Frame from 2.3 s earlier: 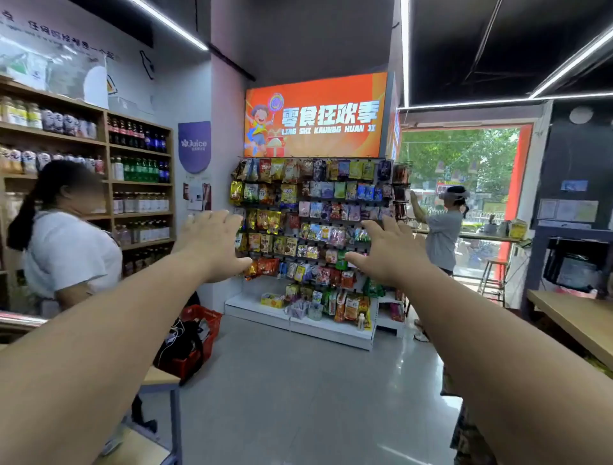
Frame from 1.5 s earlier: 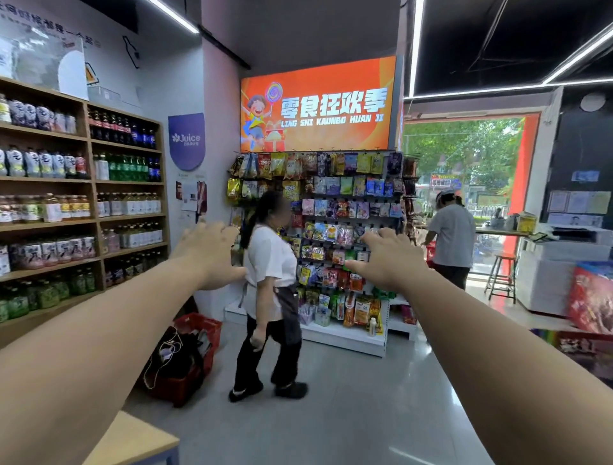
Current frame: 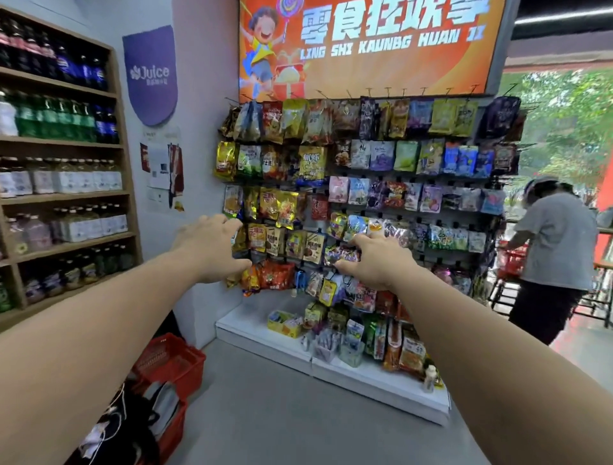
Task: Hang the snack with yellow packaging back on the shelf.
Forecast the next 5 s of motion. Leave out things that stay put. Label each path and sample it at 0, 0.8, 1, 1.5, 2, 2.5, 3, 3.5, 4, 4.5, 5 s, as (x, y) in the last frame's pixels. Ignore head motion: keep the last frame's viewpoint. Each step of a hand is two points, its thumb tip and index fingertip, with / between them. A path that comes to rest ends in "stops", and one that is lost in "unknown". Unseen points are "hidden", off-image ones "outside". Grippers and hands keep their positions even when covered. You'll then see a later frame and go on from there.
left hand: (255, 260)/(240, 221) (275, 219)/(266, 203) (270, 216)/(262, 202) (260, 208)/(257, 197) (271, 207)/(268, 199) (278, 199)/(277, 198) (279, 199)/(277, 202) (278, 198)/(276, 198) (279, 198)/(281, 200) (276, 199)/(279, 198) (293, 200)/(294, 201)
right hand: (333, 261)/(353, 238) (308, 218)/(317, 211) (298, 216)/(307, 210) (281, 208)/(290, 205) (286, 205)/(293, 204) (295, 201)/(300, 201) (295, 201)/(297, 202) (294, 201)/(293, 203) (291, 199)/(290, 202) (291, 199)/(291, 202) (306, 202)/(304, 204)

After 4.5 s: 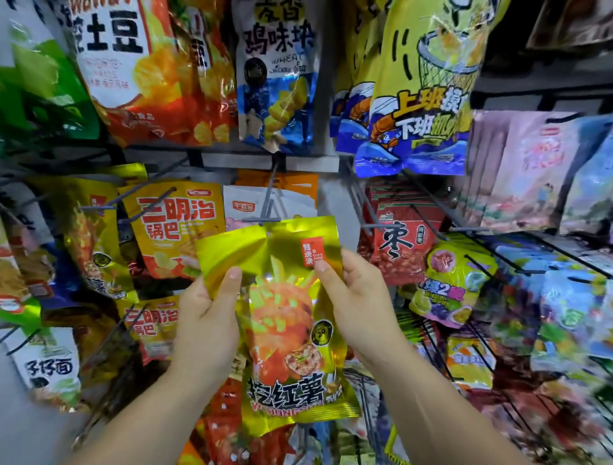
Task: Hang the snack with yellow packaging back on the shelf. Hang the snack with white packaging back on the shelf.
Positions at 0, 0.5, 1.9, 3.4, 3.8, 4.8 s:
yellow sweet potato snack bag: (283, 324) (356, 331) (339, 269) (342, 254) stops
white and green noodle snack bag: (11, 278) (11, 278) (11, 278) (11, 278) (11, 278) outside
left hand: (233, 267)/(251, 260) (331, 261)/(343, 272) (326, 217)/(324, 243) (235, 232)/(236, 237) (163, 265)/(155, 255) outside
right hand: (319, 257)/(314, 267) (399, 263)/(393, 277) (348, 275)/(346, 230) (318, 252)/(327, 234) (200, 294)/(210, 279) outside/(17, 208)

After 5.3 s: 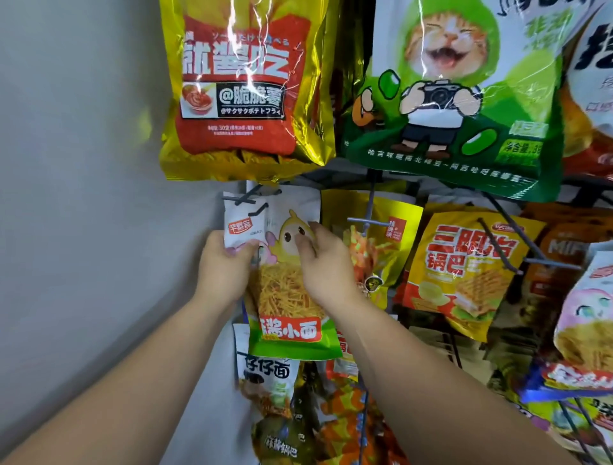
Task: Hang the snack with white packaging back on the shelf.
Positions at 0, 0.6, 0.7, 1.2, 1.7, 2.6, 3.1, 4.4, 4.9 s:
white and green noodle snack bag: (284, 276) (256, 290) (259, 295) (282, 337) (396, 361) (443, 350) (425, 336) (403, 383) (392, 382)
yellow sweet potato snack bag: (375, 244) (375, 244) (375, 244) (375, 244) (375, 244) (371, 241) (364, 245) (330, 308) (311, 340)
left hand: (255, 240)/(245, 237) (219, 249)/(224, 238) (220, 252)/(226, 242) (247, 287)/(254, 290) (357, 293)/(367, 305) (363, 246)/(341, 224) (342, 228)/(332, 225) (319, 268)/(328, 289) (323, 306)/(343, 300)
right hand: (302, 235)/(298, 229) (297, 233)/(292, 230) (296, 234)/(298, 230) (314, 276)/(312, 279) (429, 301)/(421, 303) (456, 283)/(458, 293) (442, 280)/(435, 284) (447, 287)/(427, 286) (424, 283)/(409, 286)

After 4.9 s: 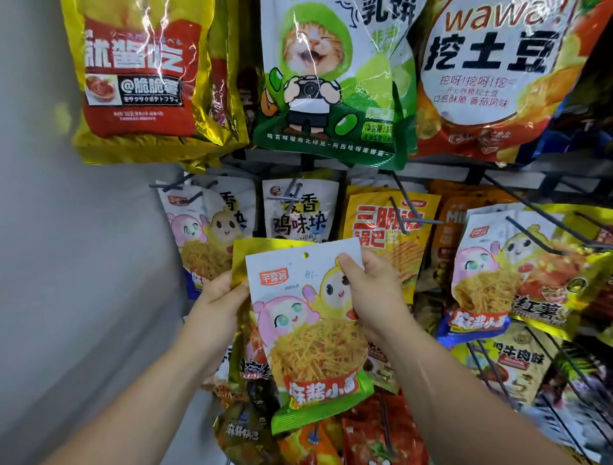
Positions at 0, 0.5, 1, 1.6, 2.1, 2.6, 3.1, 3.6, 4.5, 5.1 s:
white and green noodle snack bag: (311, 333) (296, 351) (187, 355) (150, 394) (156, 454) (226, 442) (193, 379) (157, 289) (153, 288) (94, 349)
yellow sweet potato snack bag: (247, 312) (236, 337) (127, 344) (117, 297) (129, 335) (187, 403) (165, 301) (147, 267) (147, 267) (82, 326)
white and blue noodle snack bag: (204, 235) (204, 235) (199, 225) (180, 257) (264, 305) (296, 403) (252, 367) (227, 337) (223, 338) (175, 394)
white and red chicken snack bag: (299, 211) (299, 211) (299, 211) (299, 211) (299, 211) (299, 211) (299, 211) (295, 226) (294, 249) (278, 288)
left hand: (256, 280)/(274, 273) (251, 295)/(258, 287) (145, 300)/(157, 298) (99, 333)/(112, 330) (107, 373)/(113, 378) (206, 344)/(217, 331) (180, 302)/(205, 312) (191, 288)/(191, 279) (186, 288)/(184, 281) (131, 343)/(131, 333)
right hand: (342, 251)/(331, 256) (316, 270)/(317, 275) (222, 220)/(228, 213) (215, 209)/(216, 224) (290, 234)/(289, 254) (286, 292)/(275, 286) (270, 278)/(283, 291) (319, 206)/(331, 195) (311, 205)/(311, 201) (293, 227)/(300, 241)

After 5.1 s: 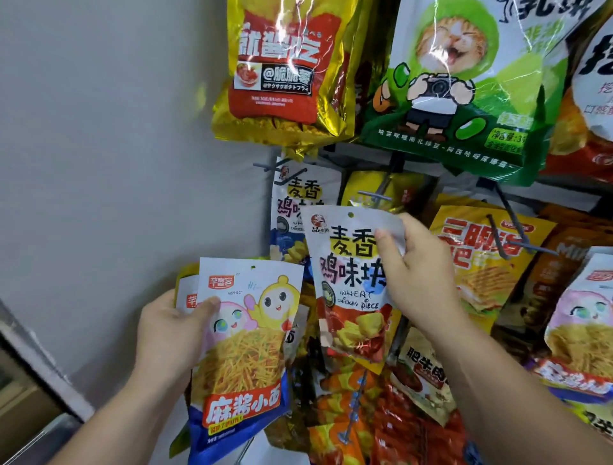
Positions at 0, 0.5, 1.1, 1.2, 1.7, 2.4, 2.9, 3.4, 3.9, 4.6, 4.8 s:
white and green noodle snack bag: (189, 295) (154, 320) (117, 329) (122, 318) (139, 300) (178, 280) (208, 265) (280, 267) (369, 288) (391, 313) (395, 296)
yellow sweet potato snack bag: (186, 274) (151, 293) (119, 297) (124, 287) (138, 271) (174, 254) (202, 242) (275, 245) (373, 264) (385, 327) (369, 297)
white and blue noodle snack bag: (242, 353) (204, 367) (180, 380) (190, 371) (211, 353) (246, 329) (276, 318) (342, 341) (421, 373) (458, 373) (462, 362)
white and red chicken snack bag: (354, 283) (278, 255) (276, 248) (275, 248) (274, 241) (297, 210) (309, 207) stops
left hand: (216, 298)/(217, 290) (179, 314)/(181, 316) (143, 321)/(143, 322) (151, 311)/(152, 312) (170, 293)/(171, 284) (211, 279)/(209, 268) (242, 268)/(241, 256) (313, 272)/(309, 260) (397, 292)/(396, 284) (360, 265)/(366, 282) (339, 236)/(345, 255)
right hand: (380, 227)/(383, 242) (298, 190)/(303, 211) (308, 187)/(311, 207) (308, 190)/(309, 211) (306, 190)/(307, 209) (324, 180)/(323, 194) (293, 273)/(299, 266) (357, 303)/(385, 293) (442, 327)/(460, 319) (485, 327)/(490, 314) (490, 317)/(496, 308)

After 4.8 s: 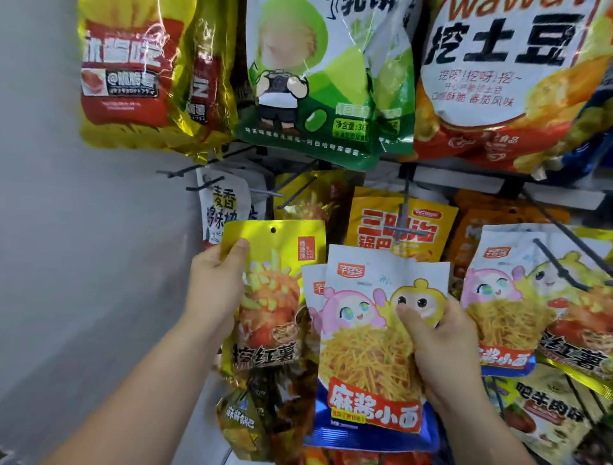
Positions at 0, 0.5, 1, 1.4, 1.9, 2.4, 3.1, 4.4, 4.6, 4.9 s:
white and green noodle snack bag: (313, 292) (316, 292) (314, 292) (310, 289) (311, 287) (316, 287) (297, 282) hidden hidden hidden
yellow sweet potato snack bag: (273, 295) (268, 270) (263, 271) (272, 264) (290, 247) (311, 230) (302, 232) stops
white and blue noodle snack bag: (375, 350) (372, 344) (372, 347) (375, 348) (371, 347) (364, 344) (348, 352) (406, 383) (411, 384) (422, 387)
left hand: (246, 237)/(253, 256) (244, 221)/(245, 246) (236, 218)/(245, 239) (244, 211)/(248, 234) (271, 199)/(281, 211) (286, 195)/(282, 203) (314, 295)/(323, 291) (382, 306)/(395, 298) (387, 305)/(399, 298) (399, 308)/(414, 300)
right hand: (401, 303)/(405, 294) (396, 299)/(400, 291) (396, 302)/(401, 289) (398, 300)/(406, 285) (394, 299)/(400, 289) (395, 304)/(401, 293) (380, 308)/(388, 292) (549, 263)/(573, 252) (558, 261)/(565, 252) (554, 263)/(549, 258)

